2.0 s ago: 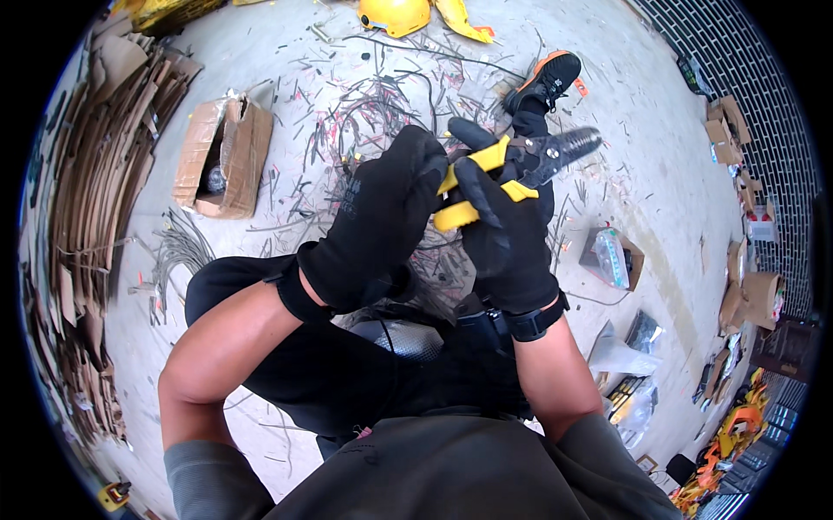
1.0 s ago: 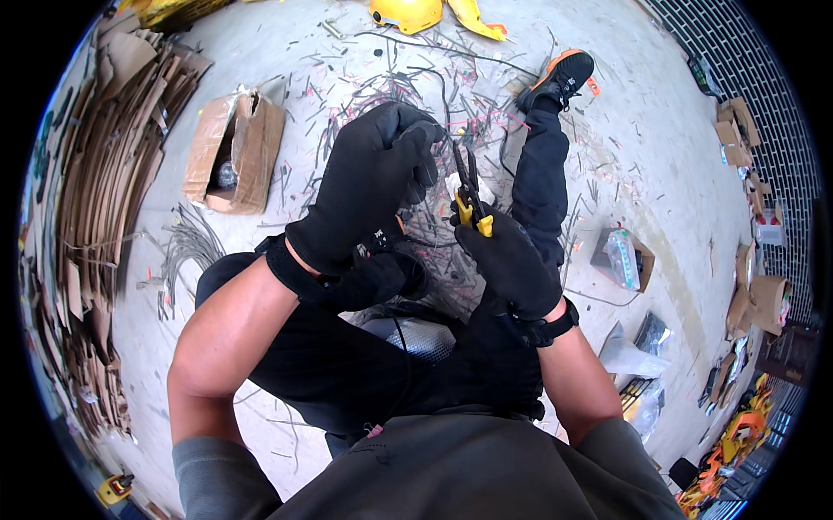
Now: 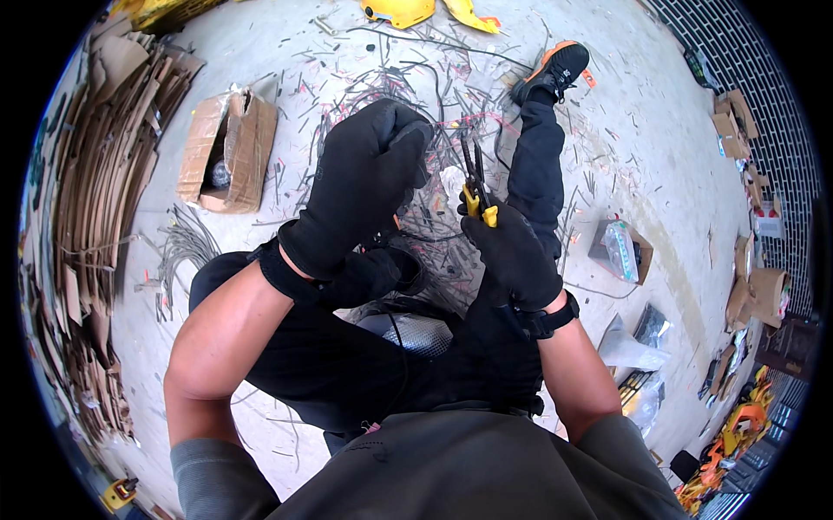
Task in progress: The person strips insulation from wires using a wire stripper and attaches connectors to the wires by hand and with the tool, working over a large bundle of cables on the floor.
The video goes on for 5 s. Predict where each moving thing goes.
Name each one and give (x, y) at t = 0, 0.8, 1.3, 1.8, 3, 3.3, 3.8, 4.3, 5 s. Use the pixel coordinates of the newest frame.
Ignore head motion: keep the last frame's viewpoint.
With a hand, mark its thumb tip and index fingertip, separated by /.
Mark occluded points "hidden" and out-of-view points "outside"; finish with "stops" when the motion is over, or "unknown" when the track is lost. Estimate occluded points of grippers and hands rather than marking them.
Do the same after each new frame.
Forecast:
yellow-handled wire stripper: (475, 187) (483, 172) (484, 172) (477, 174) (493, 157) (499, 155) (496, 153) (544, 168) (503, 185)
thin wire strands with red insulation: (445, 125) (458, 154) (457, 153) (454, 150) (454, 163) (453, 167) (451, 172) (434, 150) (424, 143)
left hand: (421, 135)/(427, 139) (440, 159)/(439, 164) (439, 159)/(438, 164) (436, 156)/(434, 162) (437, 174)/(438, 178) (440, 177)/(439, 180) (433, 186)/(432, 190) (420, 163)/(425, 167) (416, 160)/(423, 162)
right hand: (467, 236)/(462, 223) (467, 216)/(463, 210) (466, 212)/(461, 189) (467, 210)/(465, 196) (483, 174)/(492, 184) (490, 172)/(491, 176) (484, 168)/(482, 175) (533, 171)/(522, 172) (499, 216)/(492, 191)

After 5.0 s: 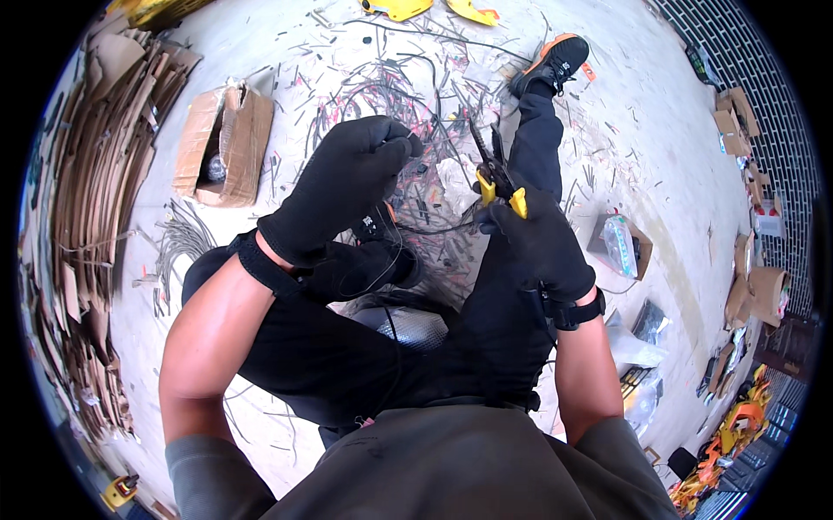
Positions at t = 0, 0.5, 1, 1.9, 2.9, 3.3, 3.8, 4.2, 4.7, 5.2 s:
yellow-handled wire stripper: (498, 177) (461, 182) (456, 186) (451, 187) (485, 161) (486, 156) (541, 136) (510, 138) (524, 160) (513, 158)
thin wire strands with red insulation: (416, 134) (427, 152) (430, 166) (431, 170) (415, 269) (408, 265) (380, 255) (397, 98) hidden hidden
left hand: (408, 151)/(416, 153) (425, 164)/(430, 173) (428, 174)/(424, 185) (424, 180)/(419, 190) (432, 197)/(438, 197) (433, 192)/(439, 198) (399, 166)/(413, 174) (357, 88)/(379, 97) outside (144, 106)/(150, 100)
right hand: (494, 208)/(488, 183) (467, 216)/(462, 174) (460, 216)/(455, 182) (451, 217)/(453, 194) (478, 179)/(485, 194) (477, 173)/(468, 180) (535, 141)/(519, 145) (499, 155)/(493, 159) (515, 161)/(507, 168) (510, 167)/(503, 170)

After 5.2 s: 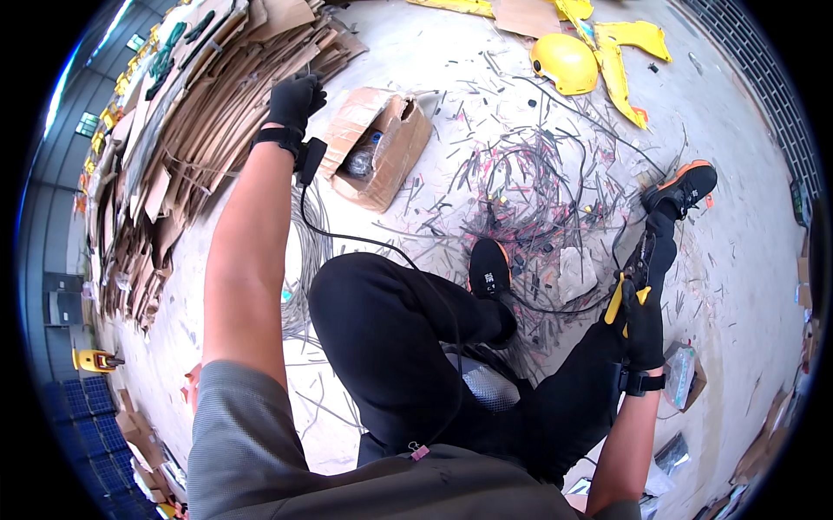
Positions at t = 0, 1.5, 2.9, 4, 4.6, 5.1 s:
yellow-handled wire stripper: (635, 276) (597, 278) (577, 292) (614, 288) (690, 305) (678, 292)
left hand: (317, 74)/(324, 71) (376, 172)/(376, 179) (380, 188)/(377, 191) (577, 293)/(574, 284) (573, 257)/(567, 253) (627, 300)/(625, 306)
right hand: (631, 283)/(622, 283) (587, 284)/(586, 284) (570, 298)/(567, 294) (599, 304)/(594, 285) (655, 338)/(667, 311) (663, 299)/(657, 283)

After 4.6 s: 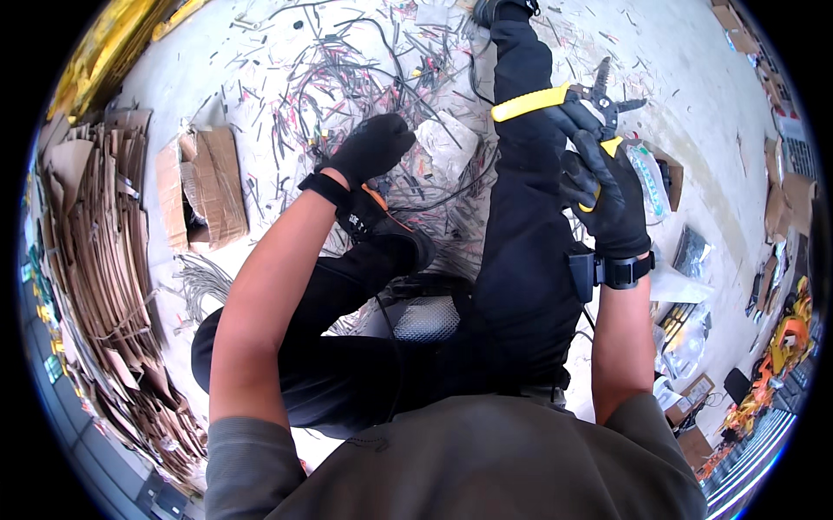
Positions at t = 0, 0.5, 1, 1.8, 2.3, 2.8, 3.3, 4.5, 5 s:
yellow-handled wire stripper: (588, 109) (560, 102) (481, 152) (418, 190) (445, 232) (652, 364) hidden outside (722, 10)
thick black cable with connectors: (456, 194) (456, 194) (442, 166) (422, 126) outside hidden outside (576, 34) (570, 35)
left hand: (412, 143)/(405, 143) (499, 150)/(505, 156) (446, 208)/(437, 202) (394, 154)/(393, 150) outside outside outside (482, 152)/(491, 137) (432, 143)/(442, 127)
right hand: (565, 175)/(559, 135) (540, 124)/(522, 107) (475, 165)/(454, 169) (415, 222)/(411, 222) (435, 286)/(427, 268) (624, 397)/(625, 360) unknown

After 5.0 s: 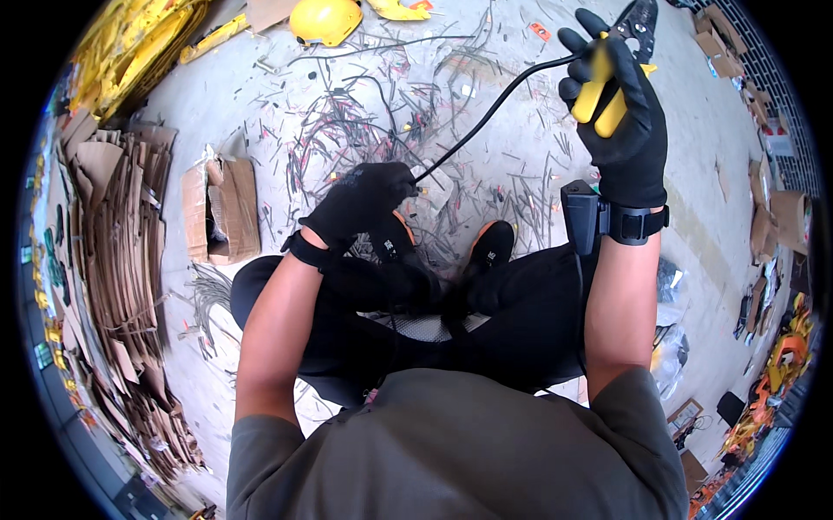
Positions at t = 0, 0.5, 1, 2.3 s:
yellow-handled wire stripper: (617, 62) (655, 88) (639, 74) (433, 172)
thick black cable with connectors: (484, 120) (526, 128) (511, 127) (400, 221)
left hand: (405, 193)/(413, 182) (413, 198)/(421, 190) (411, 218)/(419, 200) (401, 145)/(422, 124)
right hand: (626, 52)/(586, 23) (626, 90)/(639, 56) (650, 67)/(612, 35) (433, 190)/(419, 160)

